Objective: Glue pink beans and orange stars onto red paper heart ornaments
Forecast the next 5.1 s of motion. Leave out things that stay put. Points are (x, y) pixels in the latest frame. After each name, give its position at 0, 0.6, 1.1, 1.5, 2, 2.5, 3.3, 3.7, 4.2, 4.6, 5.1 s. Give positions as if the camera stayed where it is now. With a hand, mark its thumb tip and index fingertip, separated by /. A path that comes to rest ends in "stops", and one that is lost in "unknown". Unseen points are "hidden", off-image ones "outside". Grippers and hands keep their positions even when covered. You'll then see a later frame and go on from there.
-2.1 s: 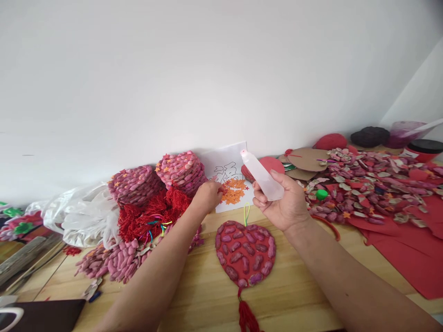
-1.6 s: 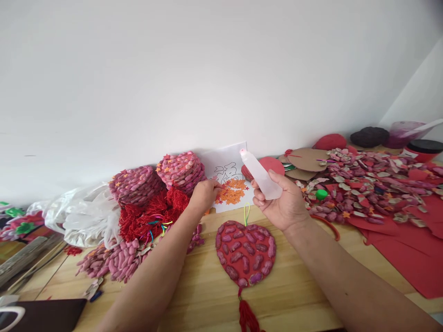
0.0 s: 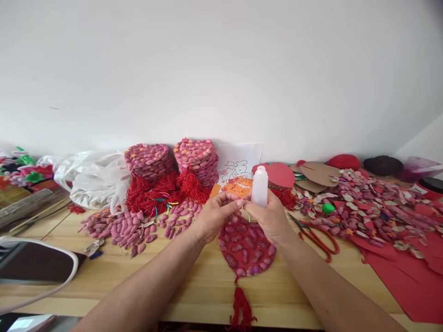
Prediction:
small red star: (243, 203) (240, 200) (240, 203) (237, 199) (238, 200) (238, 199) (234, 199) (224, 188) (220, 185) (221, 186) (224, 189)
left hand: (245, 202)/(239, 202) (235, 194)/(238, 205) (242, 203)/(238, 205) (238, 199)/(235, 202) (238, 197)/(238, 204) (236, 196)/(238, 202) (234, 196)/(232, 203) (225, 188)/(224, 195) (220, 184)/(220, 191) (222, 185)/(221, 192) (224, 189)/(224, 194)
right hand: (241, 201)/(247, 199) (243, 199)/(249, 197) (240, 200)/(247, 199) (244, 196)/(249, 196) (242, 200)/(245, 203) (242, 199)/(245, 202) (256, 186)/(250, 193) (253, 192)/(254, 185) (256, 193)/(266, 183) (253, 192)/(261, 186) (250, 196)/(259, 188)

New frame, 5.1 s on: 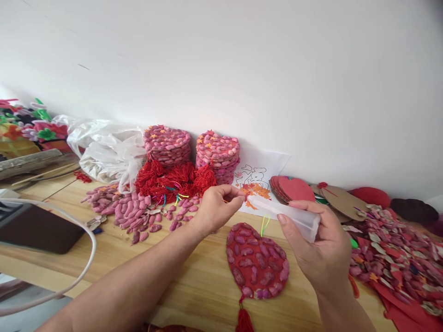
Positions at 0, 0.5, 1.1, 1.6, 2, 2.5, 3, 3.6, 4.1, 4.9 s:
translucent glue bottle: (284, 213) (286, 214) (287, 213) (291, 210) (301, 206) (309, 201) (302, 198) (295, 214) (286, 219) (280, 219)
small red star: (247, 196) (249, 200) (249, 201) (253, 204) (253, 198) (253, 197) (254, 200) (261, 210) (262, 221) (254, 225)
left hand: (248, 197)/(245, 201) (248, 200)/(247, 202) (247, 201)/(247, 202) (253, 202)/(249, 205) (253, 198)/(248, 203) (253, 198)/(249, 204) (255, 202)/(250, 205) (254, 214)/(261, 212) (244, 223)/(260, 229) (251, 218)/(245, 220)
right hand: (282, 215)/(292, 207) (286, 213)/(295, 207) (286, 213)/(295, 208) (297, 207)/(302, 203) (314, 204)/(312, 202) (322, 199)/(301, 200) (308, 208)/(297, 193) (275, 214)/(276, 222) (267, 218)/(266, 227) (259, 224)/(261, 230)

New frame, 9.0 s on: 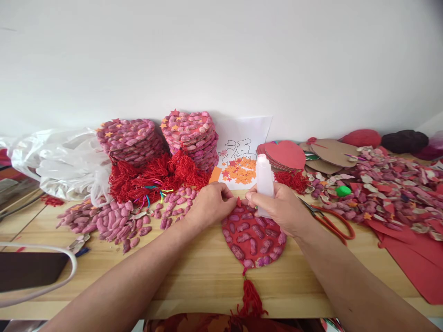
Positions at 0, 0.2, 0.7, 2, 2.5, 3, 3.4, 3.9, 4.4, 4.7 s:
translucent glue bottle: (264, 184) (265, 185) (265, 183) (265, 183) (264, 184) (275, 178) (305, 169) (311, 170) (306, 171) (303, 171)
left hand: (234, 199)/(230, 202) (234, 199)/(231, 202) (231, 198)/(239, 200) (232, 207)/(242, 203) (232, 207)/(241, 206) (231, 204)/(242, 199) (226, 188)/(227, 192) (232, 178)/(233, 180) (238, 175)/(234, 182) (236, 171)/(237, 176)
right hand: (248, 196)/(251, 201) (248, 197)/(251, 201) (248, 194)/(252, 199) (248, 193)/(252, 199) (249, 194)/(253, 201) (254, 185)/(257, 189) (277, 169)/(278, 176) (281, 169)/(283, 177) (279, 170)/(281, 181) (276, 169)/(279, 180)

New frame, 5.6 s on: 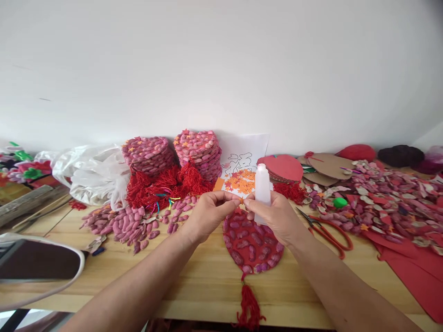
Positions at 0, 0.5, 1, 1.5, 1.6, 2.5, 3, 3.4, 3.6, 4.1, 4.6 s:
translucent glue bottle: (262, 193) (258, 197) (254, 195) (252, 195) (253, 194) (251, 199) (253, 199) (251, 200) (253, 196) (278, 175) (276, 190)
small orange star: (242, 203) (238, 206) (230, 197) (220, 183) (219, 183) (222, 185) (224, 186) (223, 185) (226, 188) (226, 190) (232, 197)
left hand: (243, 200)/(240, 204) (236, 204)/(235, 208) (230, 194)/(226, 200) (219, 182)/(218, 190) (218, 181)/(217, 189) (217, 190)/(220, 191) (219, 188)/(220, 191) (219, 190)/(221, 191) (221, 191)/(223, 192) (223, 190)/(221, 195) (228, 196)/(227, 198)
right hand: (243, 200)/(247, 205) (241, 205)/(245, 211) (244, 197)/(247, 199) (247, 202)/(249, 188) (247, 201)/(253, 189) (249, 204)/(251, 194) (252, 203)/(253, 193) (249, 204)/(251, 194) (250, 199)/(254, 190) (285, 171)/(271, 171) (258, 192)/(259, 190)

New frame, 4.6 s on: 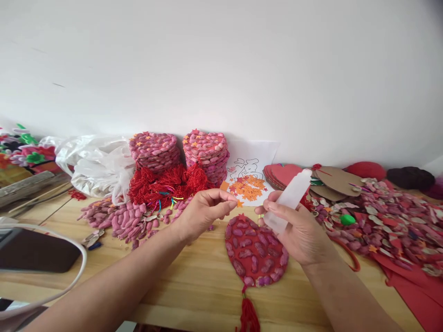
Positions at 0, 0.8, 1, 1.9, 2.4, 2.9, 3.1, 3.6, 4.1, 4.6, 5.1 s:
translucent glue bottle: (288, 201) (265, 216) (262, 217) (258, 217) (255, 219) (266, 212) stops
small orange star: (239, 204) (239, 226) (240, 226) (235, 230) (233, 231) (231, 228) (231, 228) (231, 228) stops
left hand: (236, 202)/(234, 204) (222, 229)/(238, 237) (222, 230)/(240, 239) (233, 228)/(227, 228) (231, 229)/(226, 233) (230, 228)/(225, 232) (229, 227)/(225, 230) (229, 226)/(225, 230) (229, 226)/(225, 230) (228, 226)/(225, 224) (218, 223)/(231, 227)
right hand: (269, 202)/(270, 199) (241, 220)/(245, 228) (239, 227)/(243, 230) (238, 228)/(240, 234) (238, 227)/(239, 232) (245, 220)/(246, 224) (246, 219)/(246, 225) (246, 220)/(248, 227) stops

